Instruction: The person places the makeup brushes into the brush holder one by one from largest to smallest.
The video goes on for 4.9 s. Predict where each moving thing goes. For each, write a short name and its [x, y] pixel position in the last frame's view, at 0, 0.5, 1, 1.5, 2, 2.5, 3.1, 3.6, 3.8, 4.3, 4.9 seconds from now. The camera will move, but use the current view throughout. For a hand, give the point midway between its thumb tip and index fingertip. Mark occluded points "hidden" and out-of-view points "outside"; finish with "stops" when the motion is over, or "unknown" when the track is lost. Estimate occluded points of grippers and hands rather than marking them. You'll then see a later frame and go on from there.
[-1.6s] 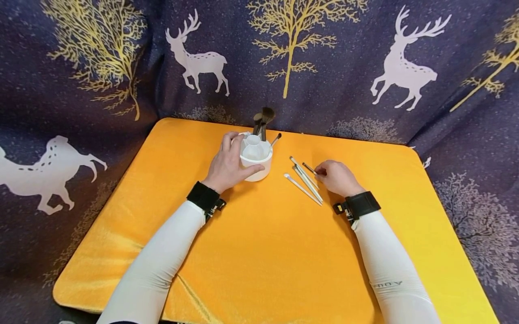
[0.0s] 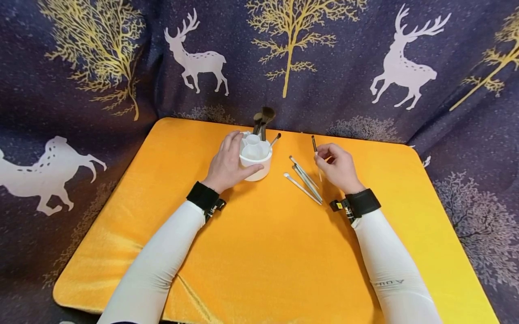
small makeup brush with dark ferrule: [317, 157] [312, 153] [308, 151] [300, 148] [292, 145] [286, 142] [281, 133] [279, 130] [278, 130] [273, 133] [269, 137]
right hand: [316, 154] [312, 151] [307, 149] [300, 146] [292, 142] [286, 139] [281, 133] [279, 130] [277, 129] [272, 132] [270, 135]

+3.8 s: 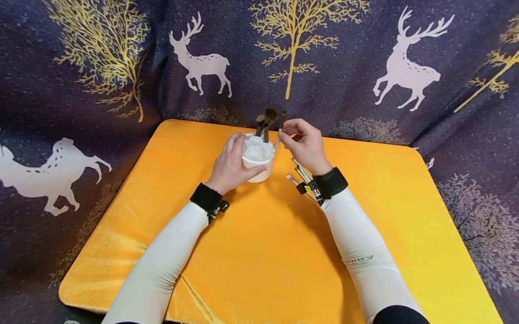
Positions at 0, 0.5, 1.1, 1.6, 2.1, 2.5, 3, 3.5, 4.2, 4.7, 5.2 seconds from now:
small makeup brush with dark ferrule: [281, 131] [276, 135] [272, 139] [270, 142] [274, 143] stops
right hand: [280, 131] [275, 134] [273, 137] [271, 136] [280, 134] [291, 134] [301, 139] [304, 146] [304, 156] [303, 161] [305, 166]

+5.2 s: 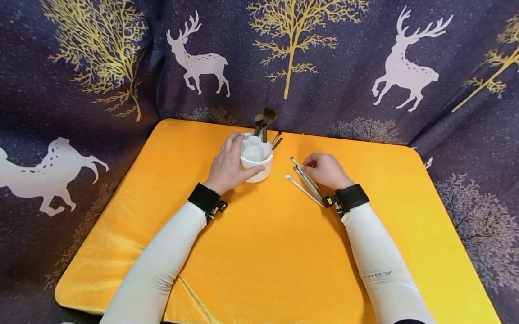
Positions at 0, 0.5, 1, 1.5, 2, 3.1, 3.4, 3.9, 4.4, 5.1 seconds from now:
small white flat makeup brush: [305, 176] [305, 176] [305, 176] [306, 175] [307, 175] [310, 175] [310, 174] [309, 169] [307, 161] [306, 154]
right hand: [303, 167] [303, 170] [304, 172] [304, 171] [305, 172] [308, 173] [308, 173] [308, 167] [306, 159] [304, 152]

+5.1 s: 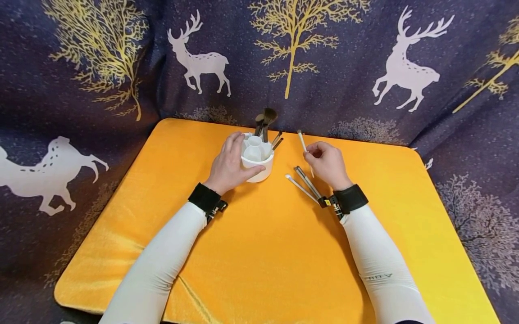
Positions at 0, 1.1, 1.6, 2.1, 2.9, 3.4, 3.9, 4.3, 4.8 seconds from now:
small white flat makeup brush: [307, 154] [301, 147] [296, 143] [287, 138] [277, 133] [273, 135] [270, 136] [267, 142] [271, 147]
right hand: [305, 152] [301, 146] [295, 142] [287, 138] [277, 134] [273, 135] [270, 135] [268, 136] [278, 133]

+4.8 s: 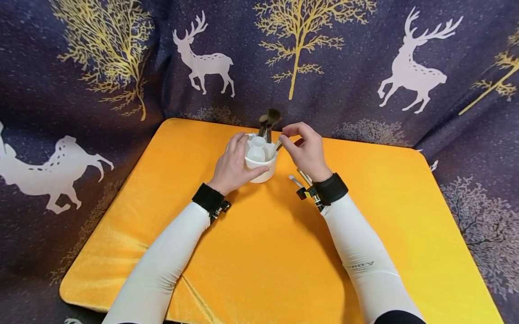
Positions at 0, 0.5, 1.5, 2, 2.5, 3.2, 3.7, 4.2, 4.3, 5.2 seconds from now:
right hand: [281, 134] [288, 135] [302, 140] [307, 142] [309, 147] [310, 153] [310, 156] [310, 159] [309, 160] [308, 173]

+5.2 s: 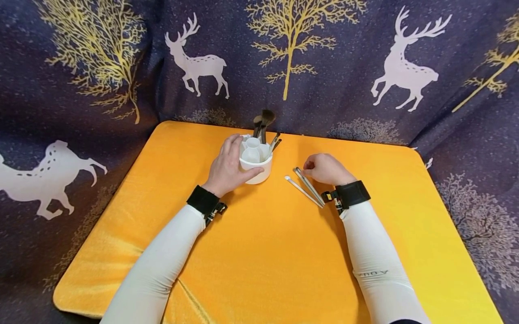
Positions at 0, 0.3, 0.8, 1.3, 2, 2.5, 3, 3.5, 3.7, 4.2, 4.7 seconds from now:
thin white fine-tipped makeup brush: [310, 184] [310, 184] [310, 184] [310, 184] [307, 183] [305, 177] [304, 169] [303, 163] [303, 161] [303, 156] [302, 152]
right hand: [303, 173] [303, 176] [303, 180] [303, 181] [301, 181] [299, 172] [298, 163] [298, 157] [299, 155] [300, 149] [300, 145]

